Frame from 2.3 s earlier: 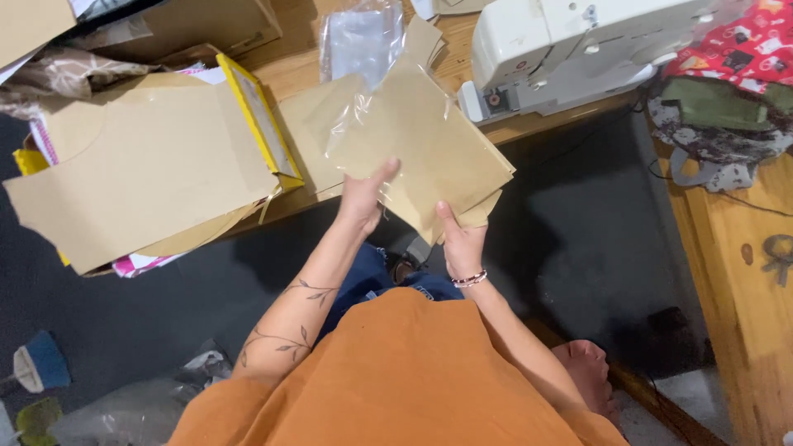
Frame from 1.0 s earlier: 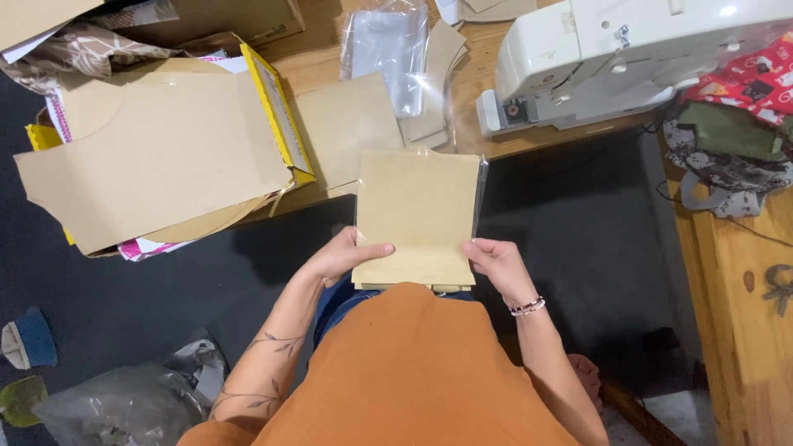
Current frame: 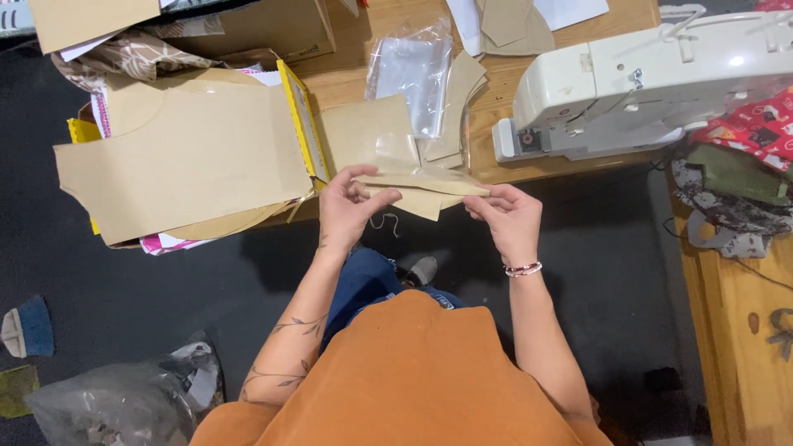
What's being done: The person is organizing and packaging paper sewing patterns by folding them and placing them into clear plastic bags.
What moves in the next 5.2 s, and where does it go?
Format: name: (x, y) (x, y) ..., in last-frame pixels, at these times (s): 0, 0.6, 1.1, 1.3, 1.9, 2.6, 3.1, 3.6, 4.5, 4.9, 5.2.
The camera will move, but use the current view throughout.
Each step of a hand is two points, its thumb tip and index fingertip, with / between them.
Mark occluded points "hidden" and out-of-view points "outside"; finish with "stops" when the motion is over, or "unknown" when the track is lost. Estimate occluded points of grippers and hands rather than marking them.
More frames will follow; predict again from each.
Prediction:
brown paper patterns in clear plastic bag: (419, 186) (429, 186) (436, 191) (435, 195) (430, 201) (437, 193) (453, 193) (460, 195) (476, 197) (472, 194) (468, 200)
left hand: (397, 198)/(374, 168) (400, 219)/(393, 210) (430, 244)/(412, 215) (438, 234)/(427, 208) (447, 218)/(448, 217) (447, 210)/(463, 179) (456, 231)/(462, 219) (485, 267)/(511, 224) (468, 241)/(476, 229) (485, 226)/(476, 219) (480, 206)/(471, 204)
right hand: (465, 198)/(477, 188) (465, 207)/(489, 189) (449, 227)/(458, 219) (449, 232)/(457, 223) (458, 231)/(464, 225) (480, 229)/(499, 203) (494, 232)/(509, 205) (502, 225)/(540, 193) (528, 211)/(529, 200) (527, 186)/(525, 182) (488, 265)/(516, 165)

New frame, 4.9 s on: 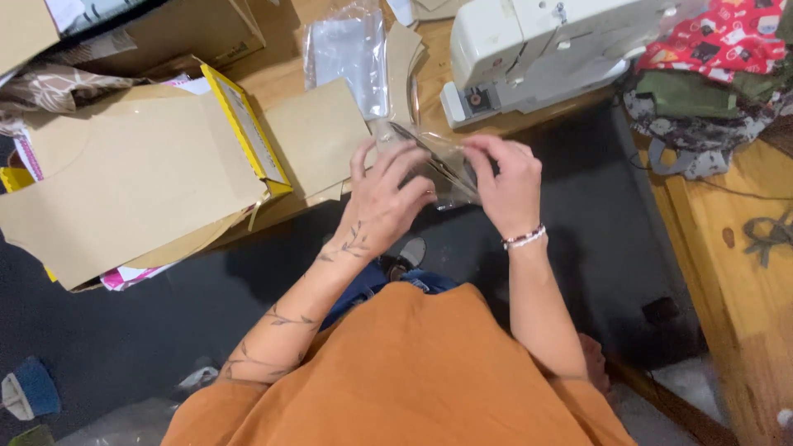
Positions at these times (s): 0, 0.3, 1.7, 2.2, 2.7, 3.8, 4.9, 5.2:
brown paper patterns in clear plastic bag: (431, 164) (423, 168) outside outside outside stops
large brown paper bodice pattern: (134, 188) (134, 188) (134, 188) (134, 188) (134, 188) (134, 188) (43, 174) (100, 140)
left hand: (438, 191)/(427, 186) (426, 172)/(417, 171) outside outside (281, 41)/(273, 27) (89, 250)/(47, 251) (21, 219)/(6, 207) (29, 164)/(6, 149)
right hand: (471, 142)/(468, 139) (445, 229)/(457, 123) (368, 97)/(355, 92) (393, 94)/(383, 89) (382, 70)/(371, 61) (271, 111)/(262, 102) (169, 103)/(162, 84) (209, 106)/(204, 96)

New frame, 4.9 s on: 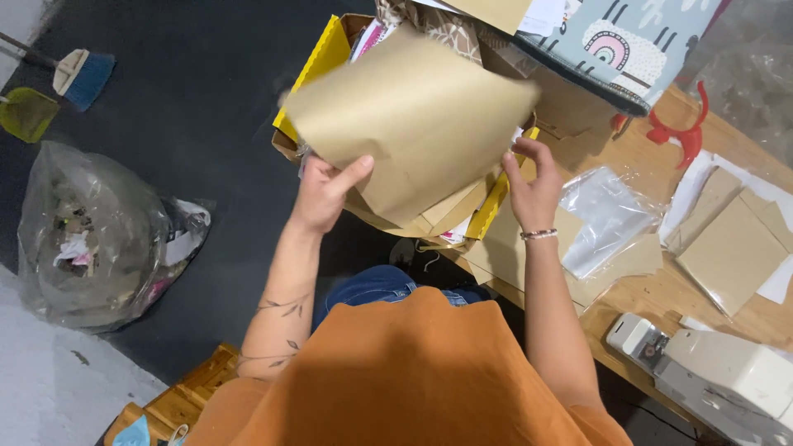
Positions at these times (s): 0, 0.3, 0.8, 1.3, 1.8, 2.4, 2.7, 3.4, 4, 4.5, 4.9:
large brown paper bodice pattern: (403, 124) (439, 123) (444, 130) (442, 132) (445, 132) (445, 131) (441, 129) (441, 126) (362, 111) (448, 138) (438, 143)
folded brown paper pattern piece: (502, 251) (502, 251) (502, 251) (522, 238) (526, 241) (668, 211) (567, 184) (580, 196) (661, 289) (570, 198) (620, 192)
left hand: (374, 155)/(370, 131) (402, 107)/(400, 78) (409, 109)/(408, 93) (407, 111)/(405, 95) (408, 112)/(408, 98) (408, 114)/(409, 100) (406, 114)/(410, 99) (392, 93)/(392, 95) (402, 100)/(422, 94) (420, 115)/(418, 124) (419, 118)/(413, 86)
right hand: (505, 155)/(516, 139) (521, 183)/(526, 173) (541, 236)/(551, 229) (549, 252)/(575, 254) (555, 246)/(571, 244) (673, 263)/(680, 235) (594, 209)/(605, 200) (600, 228)/(629, 211) (616, 265)/(624, 239) (662, 257)/(638, 216) (640, 227)/(684, 236)

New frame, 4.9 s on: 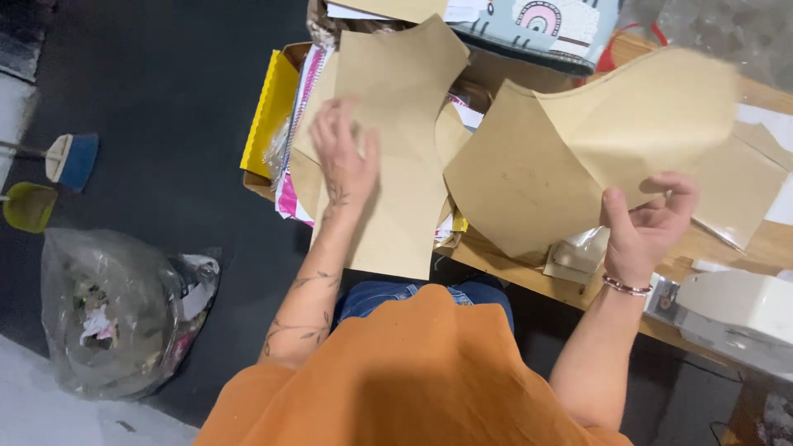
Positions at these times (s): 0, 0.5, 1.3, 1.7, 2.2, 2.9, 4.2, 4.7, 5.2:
large brown paper bodice pattern: (390, 149) (351, 135) (351, 135) (351, 135) (351, 135) (351, 135) (420, 110) (424, 136) (426, 139)
folded brown paper pattern piece: (582, 155) (548, 100) (471, 120) (469, 121) (492, 194) (513, 181) (593, 179) stops
left hand: (369, 129)/(355, 100) (476, 139)/(492, 133) (398, 109)/(421, 121) (404, 114)/(420, 119) (398, 156)/(419, 141) (357, 138)/(341, 113) (339, 87)/(338, 72) (401, 113)/(416, 112) (402, 121)/(412, 119)
right hand: (608, 186)/(652, 186) (471, 192)/(528, 130) (532, 175)/(548, 157) (532, 179)/(545, 162) (532, 182)/(541, 166) (540, 185)/(570, 187) (509, 207)/(507, 188) (462, 212)/(482, 199) (573, 185)/(574, 195)

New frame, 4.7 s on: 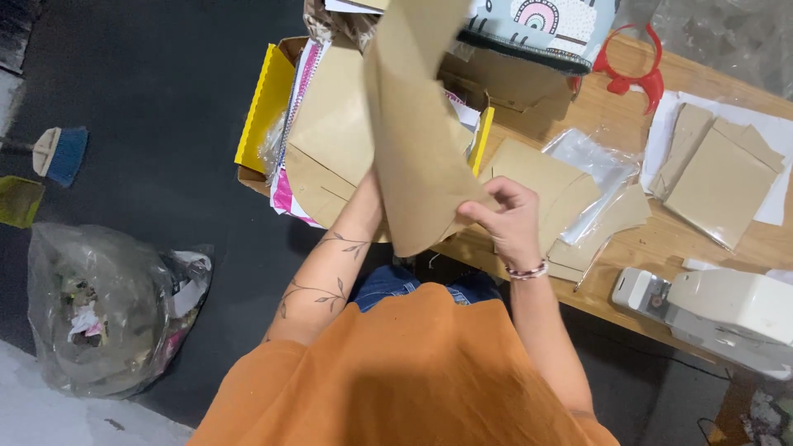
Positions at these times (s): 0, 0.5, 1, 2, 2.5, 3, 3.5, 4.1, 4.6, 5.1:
large brown paper bodice pattern: (419, 130) (421, 133) (434, 132) (446, 153) (464, 203) (481, 222) (481, 215) (521, 202) (572, 260) (567, 209)
left hand: (396, 107)/(411, 106) (397, 115)/(407, 113) (411, 119)/(411, 113) (400, 154)/(408, 131) (415, 169)/(422, 143) (491, 179)/(495, 166) (492, 147)/(493, 151) (498, 134)/(511, 133) (570, 117)/(559, 123) (553, 174)/(552, 154)
right hand: (456, 207)/(477, 194) (567, 181)/(567, 190) (576, 195)/(575, 202) (519, 191)/(521, 177) (520, 193)/(523, 181) (483, 176)/(487, 168) (490, 171)/(491, 175) (573, 173)/(577, 163) (638, 241)/(629, 237) (589, 171)/(586, 164)

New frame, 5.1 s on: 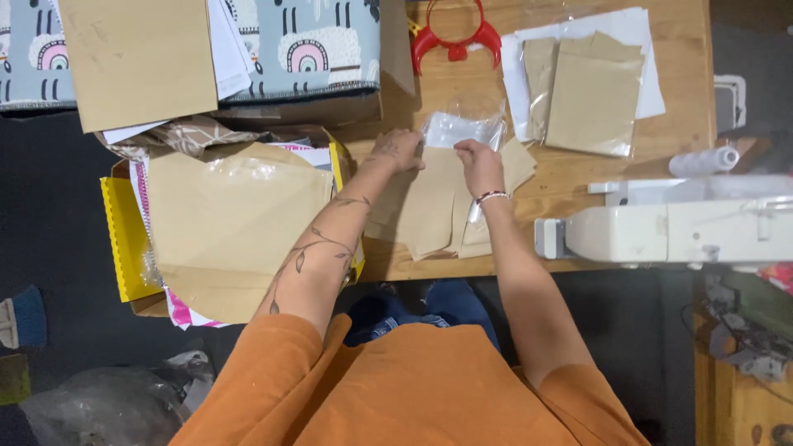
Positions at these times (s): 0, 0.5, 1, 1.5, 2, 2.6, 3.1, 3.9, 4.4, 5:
large brown paper bodice pattern: (446, 201) (445, 175) (433, 133) (369, 167) (301, 214) (288, 219) (280, 224) stops
folded brown paper pattern piece: (392, 208) (455, 162) (430, 134) (363, 167) (303, 212) (292, 214) (285, 218) stops
empty clear plastic bag: hidden hidden hidden hidden hidden (449, 165) (446, 163) (448, 164) (429, 134) (268, 222)
left hand: (428, 167)/(422, 147) (413, 148)/(411, 129) (355, 149)/(359, 127) (282, 175)/(286, 159) (236, 219)/(236, 206) (227, 225)/(211, 214) (253, 216)/(224, 199) (352, 194)/(350, 177) (401, 239)/(336, 140) (201, 238)/(193, 237)
right hand: (460, 149)/(455, 144) (498, 180)/(500, 154) (467, 171)/(479, 149) (429, 186)/(431, 175) (473, 180)/(478, 170) (475, 121)/(465, 121) (474, 125)/(466, 128) (494, 107)/(492, 101) (415, 149)/(421, 146) (341, 217)/(331, 208)

